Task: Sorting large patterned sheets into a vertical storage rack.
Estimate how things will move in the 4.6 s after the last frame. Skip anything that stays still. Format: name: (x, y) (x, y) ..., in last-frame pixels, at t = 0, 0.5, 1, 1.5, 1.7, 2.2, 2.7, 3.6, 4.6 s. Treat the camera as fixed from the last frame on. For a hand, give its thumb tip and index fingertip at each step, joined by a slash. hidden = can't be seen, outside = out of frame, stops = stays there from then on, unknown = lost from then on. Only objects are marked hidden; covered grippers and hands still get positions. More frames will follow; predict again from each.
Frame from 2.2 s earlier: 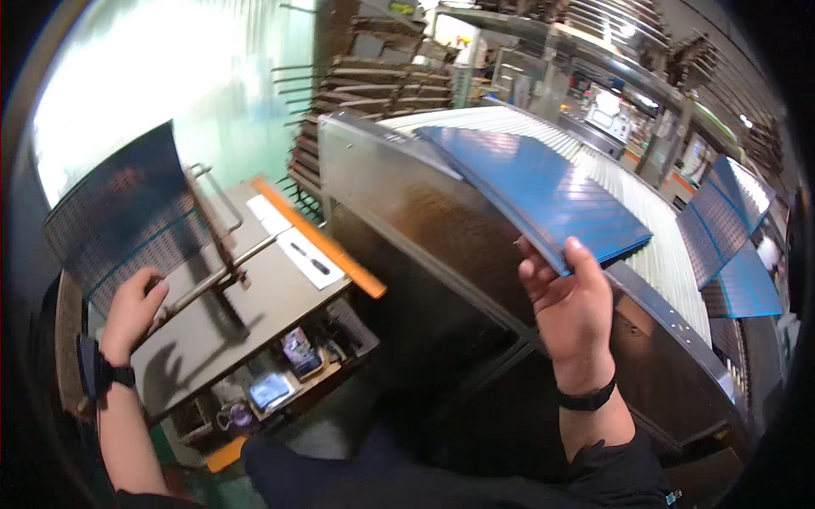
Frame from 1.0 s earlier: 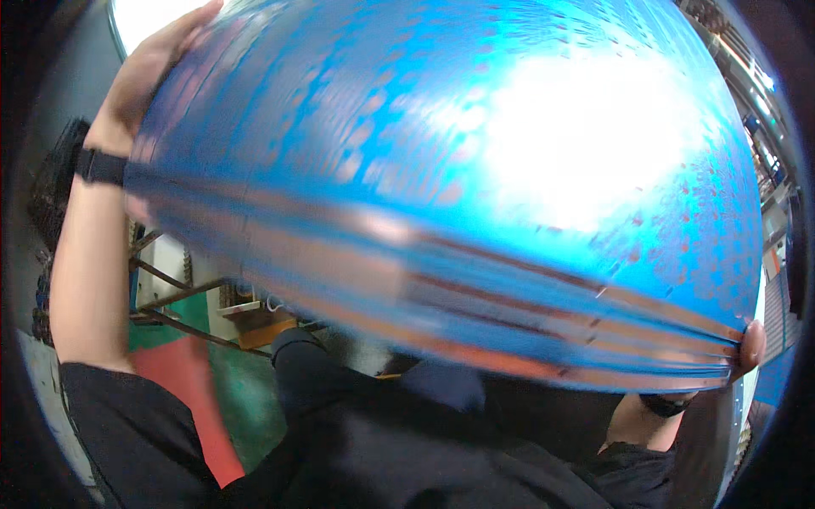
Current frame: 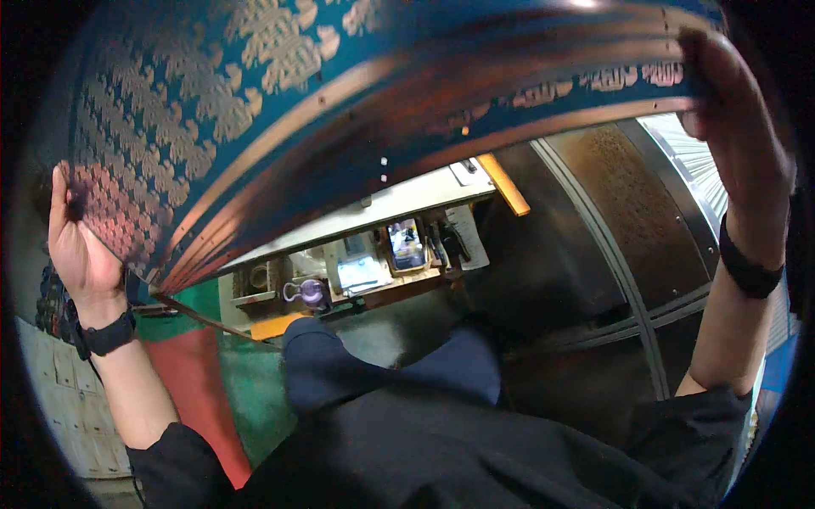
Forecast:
stack of blue copper-patterned sheets: (344, 83) (290, 64) (260, 3) outside outside outside outside (212, 7) (220, 13)
left hand: (62, 183)/(69, 163) (57, 169)/(70, 147) (87, 122)/(87, 89) (90, 59)/(93, 50) (94, 52)/(105, 44) (112, 62)/(130, 54) (81, 86)/(96, 68) (114, 68)/(121, 69) (130, 61)/(135, 61)
right hand: (712, 55)/(672, 20) (680, 23)/outside outside outside outside outside outside outside (336, 10)/(345, 7)

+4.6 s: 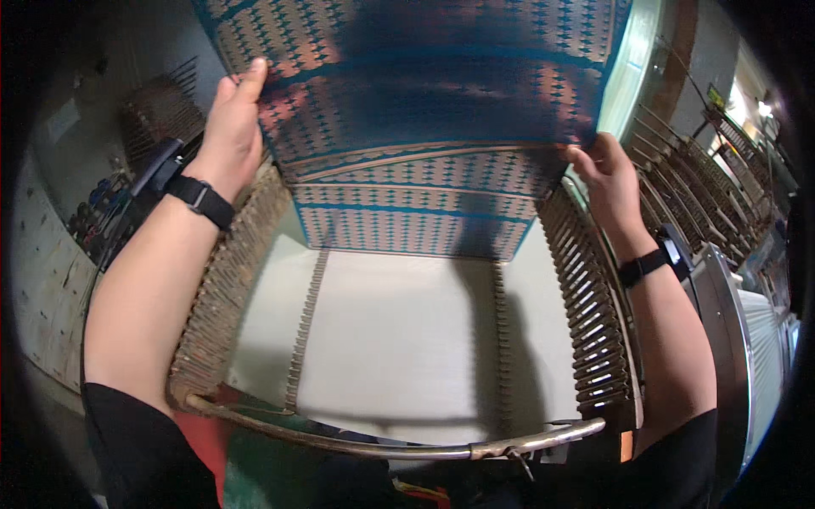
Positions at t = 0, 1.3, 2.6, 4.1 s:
stack of blue copper-patterned sheets: (427, 64) (432, 73) (432, 78) (433, 88)
left hand: (259, 60)/(268, 61) (258, 61)/(258, 67) (246, 53)/(251, 53) (240, 58)/(245, 60)
right hand: (570, 149)/(577, 146) (571, 155)/(582, 148) (560, 166)/(572, 165) (563, 179)/(573, 169)

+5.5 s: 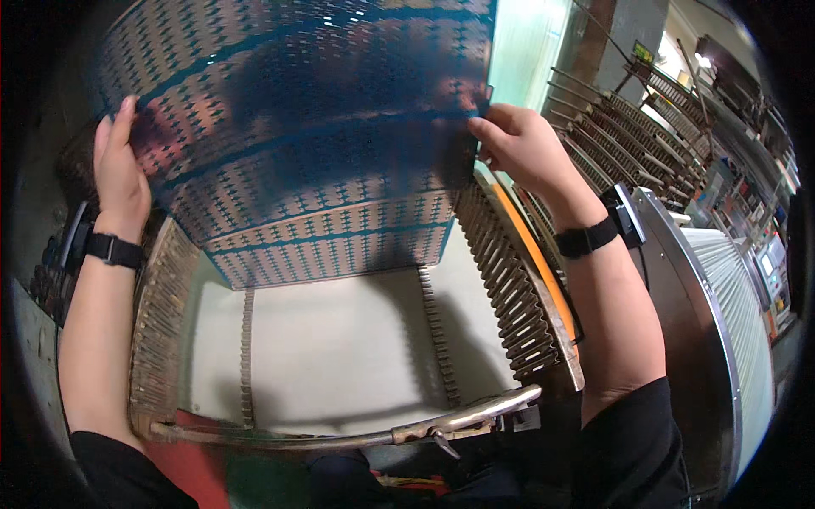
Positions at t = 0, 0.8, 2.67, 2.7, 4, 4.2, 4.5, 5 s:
stack of blue copper-patterned sheets: (306, 108) (324, 150) (343, 192) stops
slotted metal rack: (337, 318) (337, 318) (337, 318) (337, 318) (366, 335) (356, 336) (372, 333) (408, 350)
left hand: (131, 99)/(138, 95) (155, 109)/(156, 117) (356, 150)/(346, 152) (354, 150)/(345, 152) (439, 425)/(406, 405) (430, 413)/(390, 399) (402, 401)/(388, 387) (412, 424)/(403, 373)
right hand: (476, 120)/(482, 134) (554, 410)/(556, 377) (535, 414)/(552, 384) (534, 414)/(552, 384) (577, 377)/(585, 334) (701, 303)/(704, 269) (717, 327)/(713, 303) (711, 328)/(714, 301)

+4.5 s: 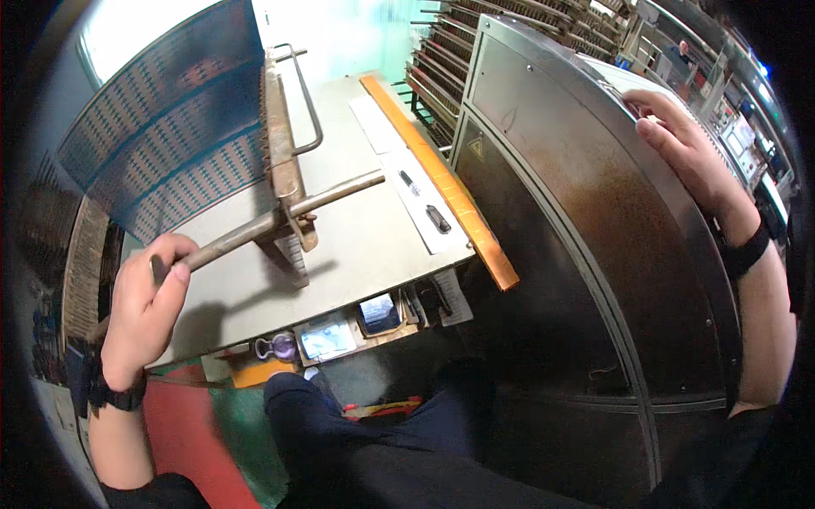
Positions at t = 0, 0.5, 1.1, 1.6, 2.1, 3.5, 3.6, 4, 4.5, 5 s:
stack of blue copper-patterned sheets: (176, 134) (176, 134) (176, 134) (176, 134) (176, 134) (176, 134) (176, 134) (190, 184) (186, 187) (182, 184)
slotted metal rack: (185, 223) (188, 218) (188, 218) (188, 218) (187, 227) (244, 295) stops
left hand: (183, 264)/(187, 260) (174, 277)/(183, 239) (174, 273)/(185, 282) (187, 255)/(186, 276) (184, 274)/(201, 248) (32, 289)/(30, 230) unknown
right hand: (644, 123)/(632, 104) (634, 125)/(630, 98) (459, 227)/(442, 216) (475, 207)/(457, 190) (644, 114)/(640, 88) (493, 47)/outside (378, 44)/outside (286, 86)/(291, 52) (305, 97)/(307, 44) (299, 94)/(306, 39)

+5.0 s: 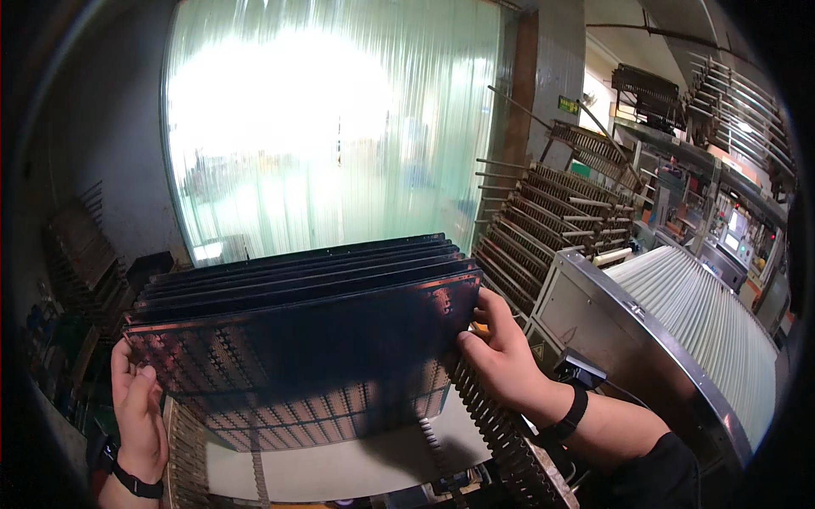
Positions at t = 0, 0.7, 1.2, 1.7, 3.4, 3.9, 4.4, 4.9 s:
stack of blue copper-patterned sheets: (312, 363) (309, 366) (309, 363) (310, 365) (267, 121) (57, 313) (251, 274) (275, 292)
left hand: (148, 367)/(143, 328) (164, 371)/(158, 329) (151, 370)/(142, 318) (170, 378)/(131, 310) unknown
right hand: (462, 336)/(466, 288) (454, 336)/(450, 298) (457, 341)/(461, 278) (446, 343)/(470, 268) unknown

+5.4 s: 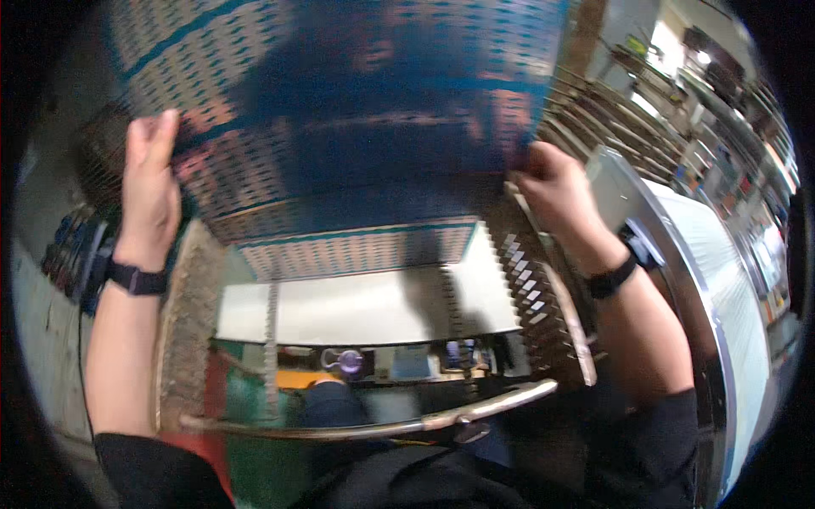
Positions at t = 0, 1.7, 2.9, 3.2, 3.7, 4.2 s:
stack of blue copper-patterned sheets: (350, 102) (358, 132) (347, 152) (373, 193) (453, 227) (453, 227)
slotted metal rack: (363, 324) (363, 324) (363, 324) (363, 324) (374, 326) (292, 231)
left hand: (164, 115)/(171, 119) (250, 20)/outside outside (402, 111)/(398, 56) (366, 445)/(381, 367) (245, 278)/(251, 259)
right hand: (516, 174)/(520, 160) (555, 402)/(565, 366) (555, 403)/(566, 372) (561, 401)/(570, 371) (555, 401)/(568, 371) (494, 340)/(498, 311)

